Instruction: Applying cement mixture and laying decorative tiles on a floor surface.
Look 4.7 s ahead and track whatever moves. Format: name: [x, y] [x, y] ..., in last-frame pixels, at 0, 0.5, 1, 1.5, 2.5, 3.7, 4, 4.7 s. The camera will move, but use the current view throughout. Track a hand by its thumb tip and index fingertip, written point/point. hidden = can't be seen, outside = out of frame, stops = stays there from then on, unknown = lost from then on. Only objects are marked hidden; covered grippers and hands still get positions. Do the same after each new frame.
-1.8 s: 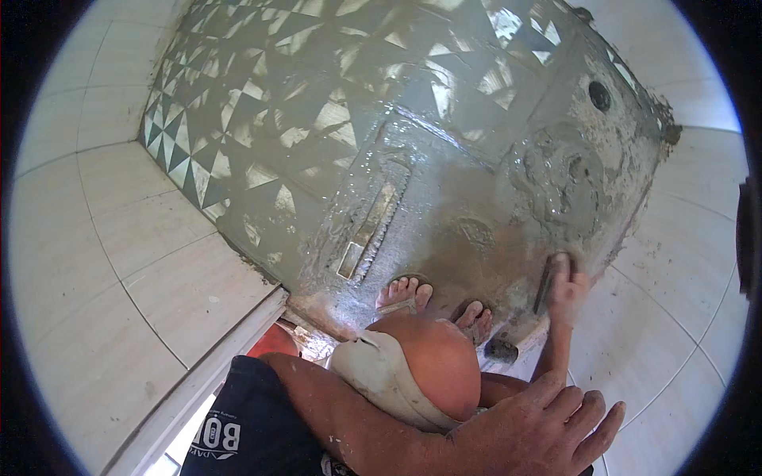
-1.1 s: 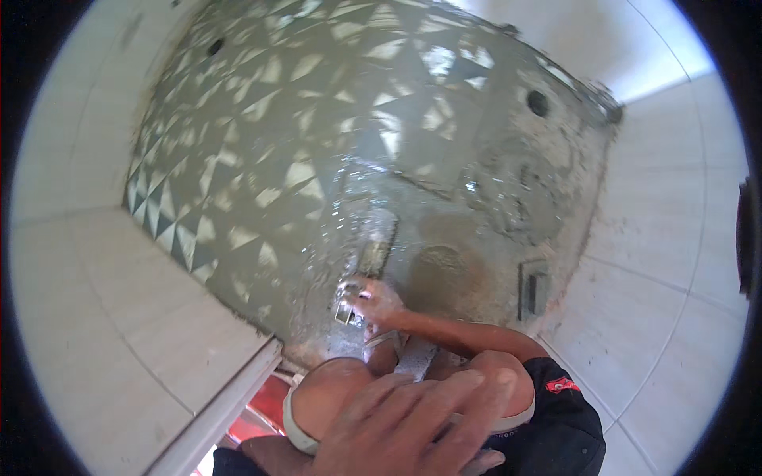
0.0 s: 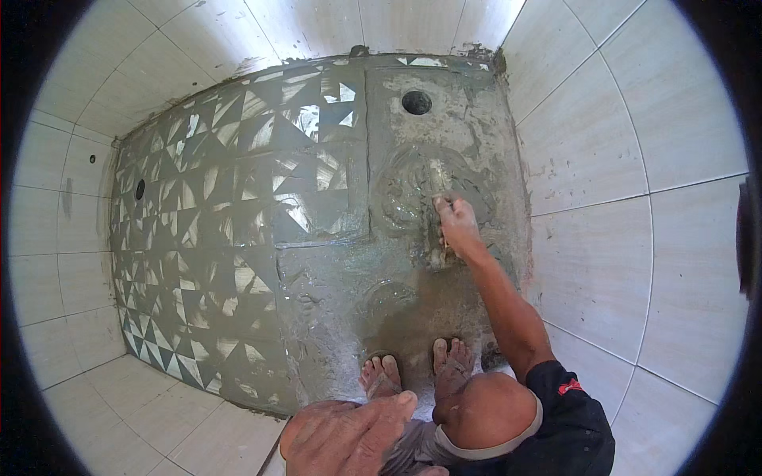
long notched trowel: [438, 212] [430, 213] [403, 197] [418, 210] [400, 197] [405, 194] [390, 194] [407, 195]
left hand: [453, 472]/[403, 390] [458, 452]/[402, 371] [451, 451]/[400, 370] [433, 451]/[403, 383] [407, 444]/[392, 388] [415, 432]/[374, 366] [413, 447]/[373, 380] [413, 444]/[374, 381]
right hand: [436, 199]/[435, 203] [422, 217]/[421, 214] [390, 200]/[395, 202] [411, 199]/[409, 204] [386, 202]/[393, 201] [392, 195]/[398, 195] [378, 196]/[383, 198] [395, 199]/[400, 202]

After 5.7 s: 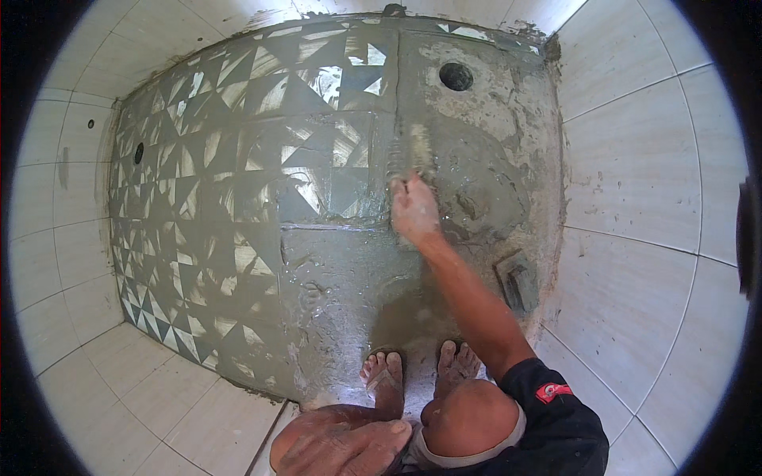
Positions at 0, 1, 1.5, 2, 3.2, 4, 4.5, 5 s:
long notched trowel: [416, 176] [453, 180] [502, 178] [532, 184] [529, 105] [495, 210] [521, 121] [543, 169]
small rectangular hand float: [516, 281] [516, 281] [516, 281] [516, 281] [424, 326] [417, 329] stops
left hand: outside/[396, 430] outside/[379, 448] outside/[386, 466] [476, 333]/[503, 302] [403, 342]/[412, 313] [400, 347]/[408, 317] [399, 351]/[408, 320] [397, 353]/[406, 324]
right hand: [396, 184]/[402, 183] [437, 181]/[445, 182] [490, 174]/[491, 180] [536, 198]/[534, 194] [527, 112]/[530, 108] [486, 233]/[494, 226] [510, 136]/[512, 134] [535, 177]/[541, 181]

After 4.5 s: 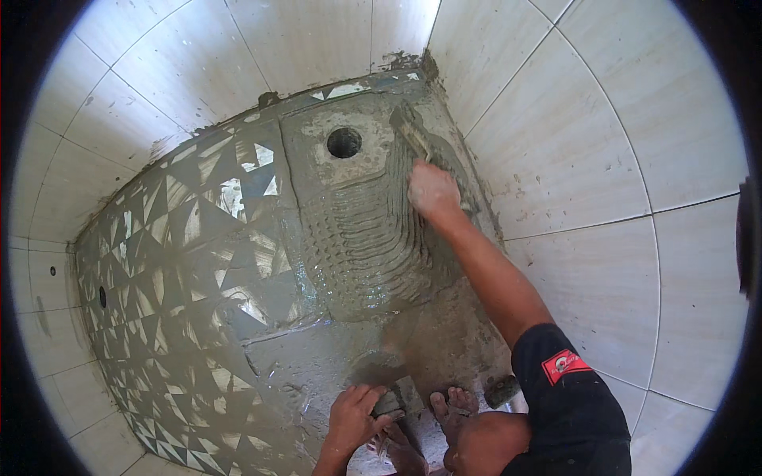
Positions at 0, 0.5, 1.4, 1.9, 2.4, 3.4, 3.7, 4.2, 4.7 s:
long notched trowel: [423, 157] [459, 198] [426, 150] [434, 147] [418, 132] [404, 123] [406, 125] [421, 122] [422, 127]
right hand: [417, 178]/[420, 174] [453, 210]/[463, 209] [417, 170]/[424, 166] [423, 169]/[427, 165] [408, 143]/[413, 143] [393, 137]/[400, 139] [395, 139]/[403, 140] [408, 132]/[414, 134] [407, 148]/[411, 146]

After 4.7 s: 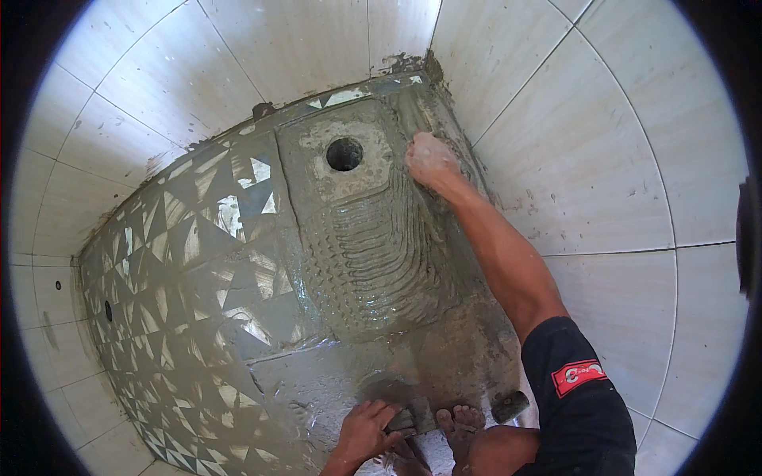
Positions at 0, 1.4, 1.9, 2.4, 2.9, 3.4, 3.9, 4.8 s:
long notched trowel: [429, 133] [434, 129] [444, 127] [437, 141] [458, 183] [464, 214] [424, 191] [448, 129]
small rectangular hand float: [408, 419] [408, 419] [410, 419] [409, 419] [411, 420] [412, 417] [417, 420] [429, 424]
right hand: [414, 156]/[418, 154] [423, 141]/[428, 144] [436, 147]/[440, 152] [429, 112]/[431, 126] [452, 154]/[456, 161] [458, 190]/[463, 194] [410, 191]/[415, 192] [387, 118]/[388, 119]

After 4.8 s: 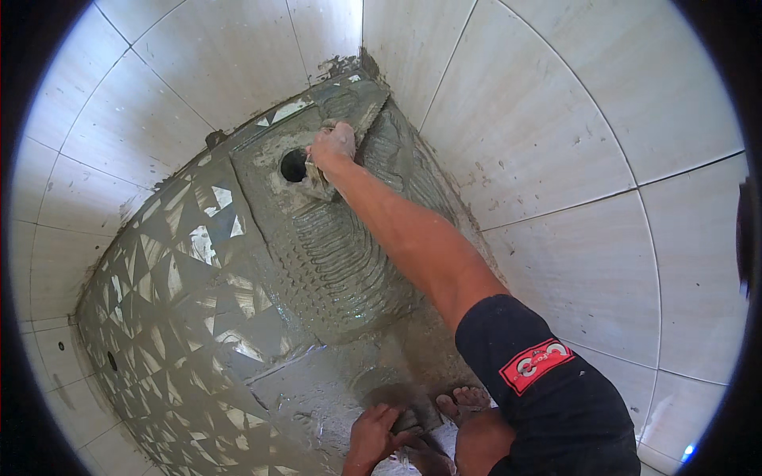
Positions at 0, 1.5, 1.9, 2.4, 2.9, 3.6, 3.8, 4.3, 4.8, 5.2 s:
long notched trowel: [345, 137] [356, 268] [350, 304] [351, 227] [328, 300] [319, 277] [337, 266] [394, 240] [407, 215] [402, 207]
small rectangular hand float: [412, 419] [394, 441] stops
left hand: [399, 441]/[388, 417] [392, 456]/[381, 435] stops
right hand: [285, 144]/[286, 144] [357, 252]/[366, 250] [375, 322]/[376, 292] [355, 242]/[367, 220] [322, 293]/[332, 282] [310, 298]/[319, 282] [326, 286]/[338, 271] [382, 259]/[391, 246] [394, 242]/[402, 232] [394, 243]/[397, 229]

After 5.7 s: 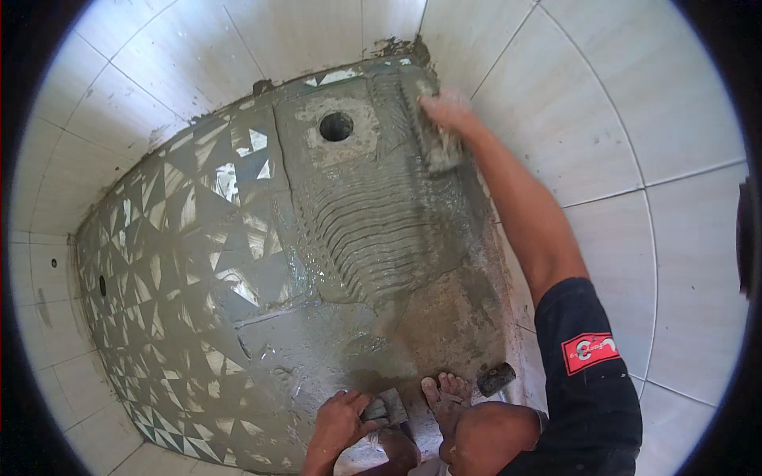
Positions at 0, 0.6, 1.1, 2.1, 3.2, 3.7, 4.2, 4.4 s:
long notched trowel: [436, 125] [468, 202] [432, 183] [425, 125] [463, 197] [425, 241] [408, 254] [386, 258]
right hand: [421, 99]/[438, 102] [461, 175]/[475, 182] [442, 166]/[453, 163] [415, 105]/[430, 116] [459, 184]/[473, 185] [430, 227]/[444, 223] [404, 242]/[411, 246] [393, 269]/[405, 251]

